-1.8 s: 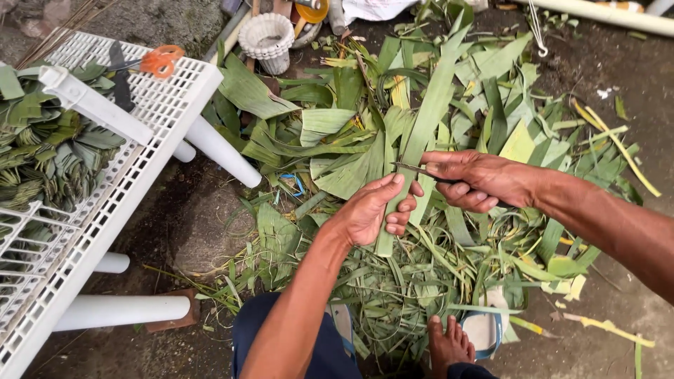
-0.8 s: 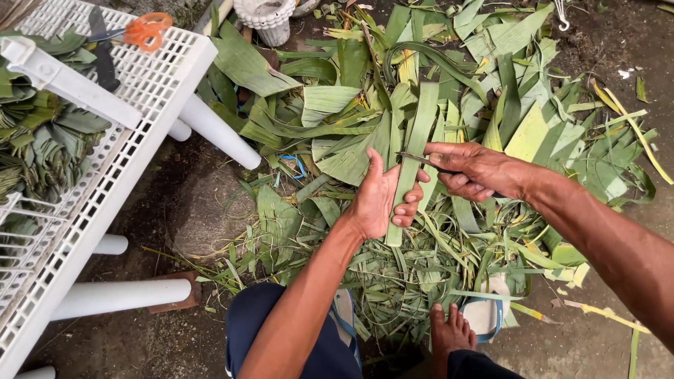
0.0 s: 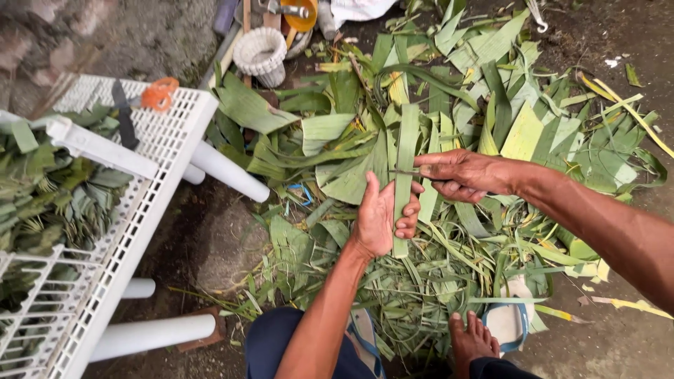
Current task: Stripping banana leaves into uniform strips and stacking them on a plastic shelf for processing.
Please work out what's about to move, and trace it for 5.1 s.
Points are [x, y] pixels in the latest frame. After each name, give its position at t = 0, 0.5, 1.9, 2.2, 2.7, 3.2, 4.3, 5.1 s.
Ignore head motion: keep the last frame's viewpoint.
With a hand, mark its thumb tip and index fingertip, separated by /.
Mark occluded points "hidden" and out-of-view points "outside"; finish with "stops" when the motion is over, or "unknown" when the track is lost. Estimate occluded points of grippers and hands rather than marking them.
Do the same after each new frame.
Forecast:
bundle of long banana leaf strips: [404, 177] [397, 186] [397, 182] [401, 185] [403, 187] [401, 187] [383, 178] [372, 214]
left hand: [362, 172]/[422, 188] [401, 201]/[416, 197] [359, 175]/[413, 199] [383, 186]/[416, 199] [386, 185]/[419, 199] [381, 184]/[418, 201] [372, 181]/[411, 208] [391, 197]/[402, 217]
right hand: [433, 174]/[408, 167] [425, 180]/[401, 172] [424, 178]/[400, 167] [427, 179]/[403, 169] [429, 178]/[405, 170] [428, 180]/[404, 171] [429, 206]/[403, 189] [428, 208]/[396, 189]

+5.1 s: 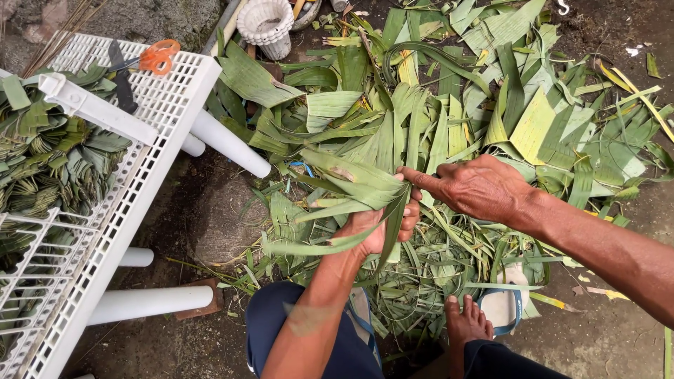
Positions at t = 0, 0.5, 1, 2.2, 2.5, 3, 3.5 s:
small knife with black handle: hidden [426, 185] [426, 202] [430, 224] [429, 232] [428, 230] [582, 121]
bundle of long banana leaf strips: [379, 195] [381, 208] [371, 221] [366, 235] [362, 243] [362, 242] [344, 247]
left hand: [400, 178]/[410, 200] [420, 195]/[418, 201] [420, 213]/[411, 220] [415, 244]/[410, 253] [406, 249]/[408, 259] [412, 253]/[408, 262] [396, 252]/[394, 268]
right hand: [438, 191]/[406, 170] [435, 191]/[441, 198] [434, 202]/[430, 213] [443, 227]/[447, 242] [441, 235]/[450, 250] [436, 234]/[442, 251] [585, 130]/[584, 170]

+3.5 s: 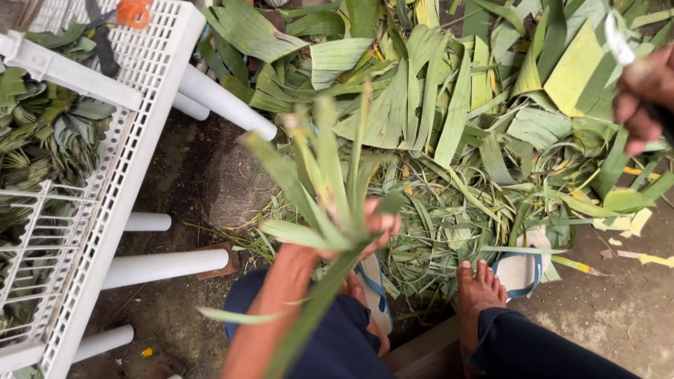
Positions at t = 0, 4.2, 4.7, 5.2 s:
bundle of long banana leaf strips: [337, 216] outside outside hidden
left hand: [394, 221]/[392, 237] outside outside outside

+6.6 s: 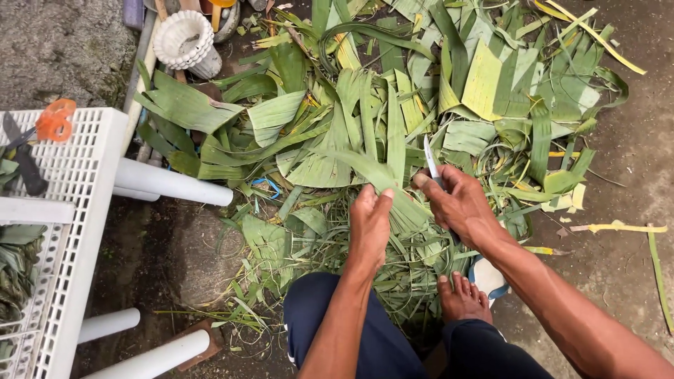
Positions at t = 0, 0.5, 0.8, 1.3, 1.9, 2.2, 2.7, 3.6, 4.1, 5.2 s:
small knife with black handle: [434, 171] [398, 197] [386, 204] [392, 243] [398, 216] [417, 208] [411, 209] [406, 218] [389, 210] [398, 212]
bunch of banana leaf strips: [384, 187] [360, 197] [345, 201] [349, 208] [342, 193] [342, 185] [349, 187] [358, 188] stops
left hand: [393, 192]/[375, 185] [352, 185]/[362, 173] [330, 186]/[338, 178] [329, 182]/[345, 182] [331, 183]/[343, 172] [360, 196]/[353, 165] [343, 189]/[343, 166] [351, 191]/[355, 168] stops
right hand: [419, 182]/[420, 183] [387, 210]/[391, 213] [383, 221]/[379, 218] [394, 244]/[387, 251] [378, 223]/[382, 223] [394, 200]/[395, 202] [416, 204]/[400, 217] [412, 212]/[396, 234] [398, 209]/[383, 234] [405, 212]/[392, 235]

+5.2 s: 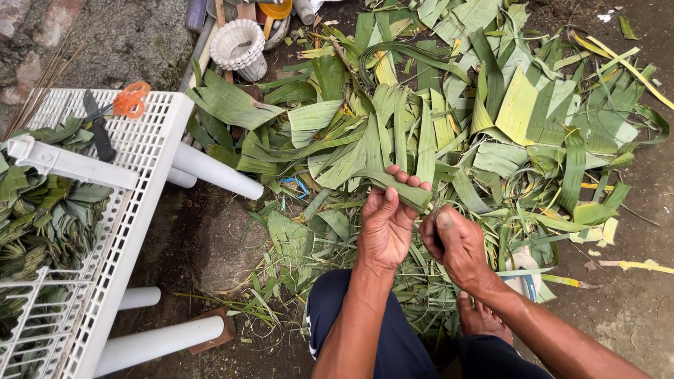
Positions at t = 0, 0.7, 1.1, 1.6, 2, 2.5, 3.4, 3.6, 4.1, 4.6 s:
small knife with black handle: [436, 214] [436, 211] [432, 211] [436, 214] [457, 214] [460, 218] [431, 239] [424, 239] [436, 242] [471, 228]
bunch of banana leaf strips: [398, 187] [398, 187] [397, 186] [401, 187] [397, 186] [397, 188] [374, 197] [373, 211] [377, 207] [396, 203]
left hand: [395, 189]/[397, 170] [396, 189]/[399, 169] [397, 189]/[399, 169] [405, 195]/[407, 172] [405, 194]/[405, 170] [414, 205]/[409, 176] [373, 187]/[388, 179] [361, 193]/[373, 187] [377, 198]/[389, 188] [420, 219]/[410, 187]
right hand: [444, 214]/[427, 236] [444, 211]/[429, 232] [442, 205]/[427, 228] [443, 212]/[429, 235] [470, 205]/[442, 216] [440, 217]/[438, 226] [414, 245]/[411, 255] [427, 247]/[410, 261] [416, 251]/[416, 254] [445, 221]/[443, 224]

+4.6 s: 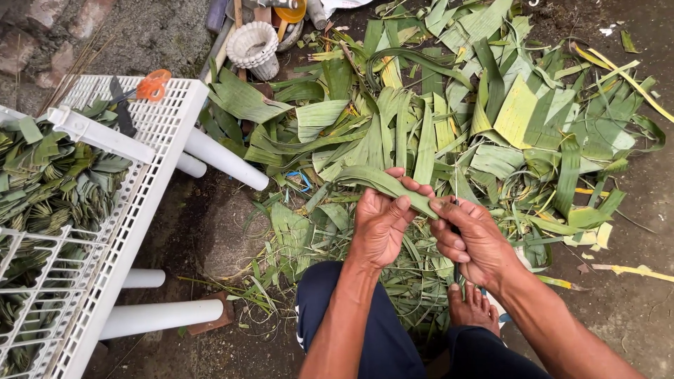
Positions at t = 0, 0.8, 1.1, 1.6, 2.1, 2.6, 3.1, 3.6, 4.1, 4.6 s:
small knife with black handle: [456, 211] [424, 205] [420, 196] [432, 203] [423, 205] [436, 208] [421, 219] [435, 210] [433, 185] [450, 197]
bunch of banana leaf strips: [388, 186] [390, 180] [388, 179] [385, 178] [386, 178] [379, 176] [360, 183] [354, 176] [397, 184] [399, 191]
left hand: [409, 200]/[401, 173] [389, 180]/[390, 165] [391, 180]/[392, 166] [387, 179]/[388, 165] [386, 180]/[389, 165] [399, 190]/[395, 164] [368, 177]/[371, 167] [358, 176]/[372, 170] [416, 218]/[417, 205] [394, 221]/[404, 210]
right hand: [432, 204]/[430, 207] [432, 197]/[415, 215] [426, 191]/[411, 215] [440, 197]/[421, 214] [430, 196]/[415, 212] [434, 200]/[425, 208] [404, 222]/[400, 226] [419, 212]/[411, 222] [404, 192]/[411, 193] [414, 209]/[426, 203]

